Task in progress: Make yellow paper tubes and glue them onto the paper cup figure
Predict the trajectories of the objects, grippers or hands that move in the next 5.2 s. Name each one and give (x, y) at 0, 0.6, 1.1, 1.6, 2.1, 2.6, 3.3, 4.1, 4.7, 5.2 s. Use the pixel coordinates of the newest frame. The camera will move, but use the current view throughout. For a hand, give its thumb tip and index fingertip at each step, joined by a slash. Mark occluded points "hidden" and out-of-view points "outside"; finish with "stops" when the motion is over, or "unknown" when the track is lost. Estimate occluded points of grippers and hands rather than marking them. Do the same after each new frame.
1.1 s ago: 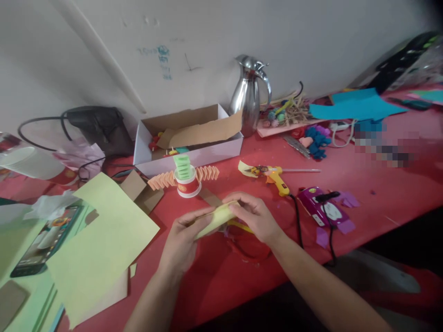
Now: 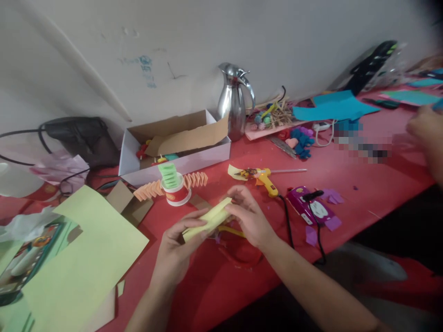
yellow paper tube: (208, 219) (205, 223) (210, 221) (232, 233) (230, 226) (219, 220) (202, 223) (198, 216) (201, 221) (200, 223)
left hand: (207, 233)/(204, 226) (199, 224)/(198, 216) (199, 223)/(198, 216) (211, 239)/(207, 228) (211, 231)/(211, 225) (205, 226)/(203, 219) (198, 229)/(191, 208) (195, 221)/(190, 211) (194, 226)/(191, 218) (200, 229)/(172, 198)
right hand: (225, 207)/(227, 200) (221, 207)/(218, 209) (217, 232)/(220, 194) (206, 260)/(221, 243) (211, 237)/(223, 228) (212, 222)/(219, 206) (211, 219)/(211, 213) (208, 220)/(213, 191) (209, 231)/(212, 207) (212, 215)/(211, 212)

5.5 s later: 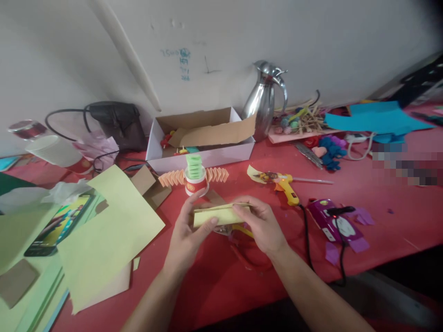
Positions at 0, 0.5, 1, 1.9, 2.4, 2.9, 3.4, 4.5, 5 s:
yellow paper tube: (221, 216) (219, 214) (218, 210) (217, 211) (216, 210) (220, 207) stops
yellow hot glue gun: (282, 183) (282, 183) (281, 180) (326, 186) (265, 219) (256, 221) (256, 218) (264, 213) (265, 212)
left hand: (216, 218)/(203, 190) (217, 216)/(211, 203) (214, 212)/(209, 203) (210, 208)/(210, 206) (207, 205)/(213, 203) (216, 213)/(213, 204) (215, 213)/(209, 206) (211, 211)/(206, 206) (211, 210)/(208, 203)
right hand: (233, 205)/(232, 208) (233, 202)/(231, 207) (282, 191)/(285, 185) (302, 202)/(301, 194) (264, 232)/(263, 222) (257, 231)/(255, 223) (255, 230)/(251, 221) (260, 223)/(258, 220) (265, 220)/(264, 219)

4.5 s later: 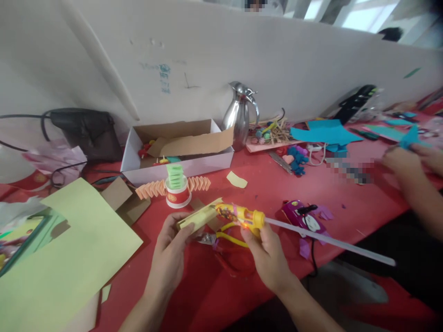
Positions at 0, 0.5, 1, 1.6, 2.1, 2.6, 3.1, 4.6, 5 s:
yellow paper tube: (200, 217) (200, 217) (201, 218) (202, 216) (203, 218) (209, 223) (211, 226) (215, 218) (213, 217)
yellow hot glue gun: (244, 219) (245, 217) (243, 221) (249, 215) (254, 183) (257, 189) stops
left hand: (193, 221)/(189, 217) (194, 220)/(191, 214) (193, 220)/(189, 215) (192, 220)/(190, 216) (190, 221)/(188, 215) (196, 225)/(196, 218) (201, 231)/(199, 217) (206, 236)/(196, 243) (205, 234)/(192, 239)
right hand: (241, 228)/(240, 226) (246, 225)/(245, 225) (245, 228)/(241, 225) (249, 222)/(249, 222) (253, 193)/(255, 193) (230, 216)/(227, 210) (231, 222)/(228, 212) (225, 209)/(243, 188) (226, 218)/(243, 187)

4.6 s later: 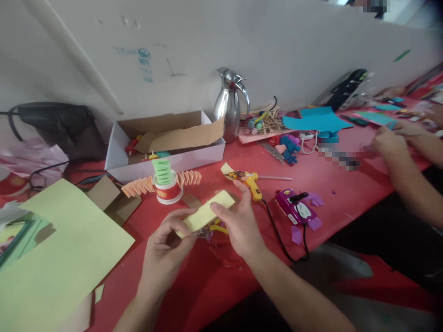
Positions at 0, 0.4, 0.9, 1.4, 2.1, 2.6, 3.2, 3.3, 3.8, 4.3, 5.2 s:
yellow paper tube: (206, 213) (203, 212) (208, 223) (205, 226) (202, 213) (190, 206) (200, 207) (201, 206) (202, 200) (203, 200) (192, 205)
left hand: (196, 231)/(186, 240) (195, 229)/(182, 236) (207, 236)/(205, 219) (206, 240)/(206, 223) (211, 219)/(208, 205) (196, 213)/(183, 194) (194, 209)/(191, 206) (195, 210)/(191, 206) (195, 210)/(189, 205) (199, 211)/(193, 199) (201, 214)/(196, 198)
right hand: (215, 203)/(235, 181) (217, 212)/(234, 180) (206, 231)/(225, 184) (208, 229)/(216, 189) (222, 184)/(212, 177) (204, 215)/(201, 197) (208, 204)/(207, 201) (209, 202)/(208, 201) (210, 204)/(218, 180) (213, 197)/(210, 192) (217, 197)/(219, 196)

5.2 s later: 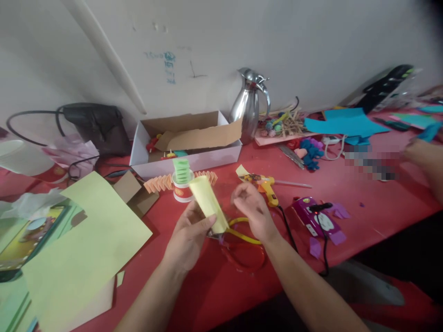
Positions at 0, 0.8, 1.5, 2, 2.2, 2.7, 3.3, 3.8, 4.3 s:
yellow paper tube: (208, 205) (200, 206) (200, 209) (215, 214) (228, 225) (254, 203) (227, 201) stops
yellow hot glue gun: (264, 185) (264, 185) (268, 176) (265, 174) (267, 175) (304, 171) (315, 201) (280, 209) (272, 210)
left hand: (217, 215)/(212, 198) (214, 212)/(204, 197) (219, 212)/(210, 199) (225, 219)/(217, 199) (237, 231)/(225, 196) (267, 207)/(260, 194) (239, 206)/(230, 204) (233, 204)/(227, 200) (237, 209)/(230, 201)
right hand: (234, 200)/(235, 198) (242, 198)/(237, 195) (269, 188)/(267, 183) (261, 185)/(261, 182) (269, 181)/(266, 184) (303, 183)/(298, 180) (307, 209)/(295, 210) (282, 219)/(270, 225) (273, 221)/(269, 230)

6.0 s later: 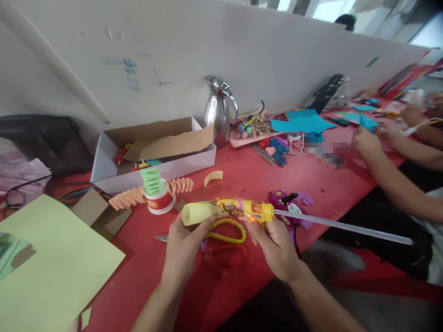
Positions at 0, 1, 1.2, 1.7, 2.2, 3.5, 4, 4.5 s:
yellow paper tube: (204, 213) (203, 212) (203, 211) (188, 219) (178, 222) (187, 223) (185, 222) (183, 222)
yellow hot glue gun: (249, 210) (251, 210) (254, 209) (257, 209) (243, 190) (239, 183) stops
left hand: (216, 216)/(208, 208) (212, 216)/(204, 206) (212, 216)/(203, 206) (192, 224)/(184, 210) (179, 230)/(171, 212) (196, 229)/(190, 215) (190, 227)/(180, 209) (188, 228)/(178, 209)
right hand: (249, 220)/(250, 233) (252, 219)/(252, 231) (254, 218)/(255, 231) (257, 218)/(257, 231) (246, 201)/(244, 196) (211, 215)/(190, 210) (229, 207)/(205, 192) (232, 210)/(208, 199)

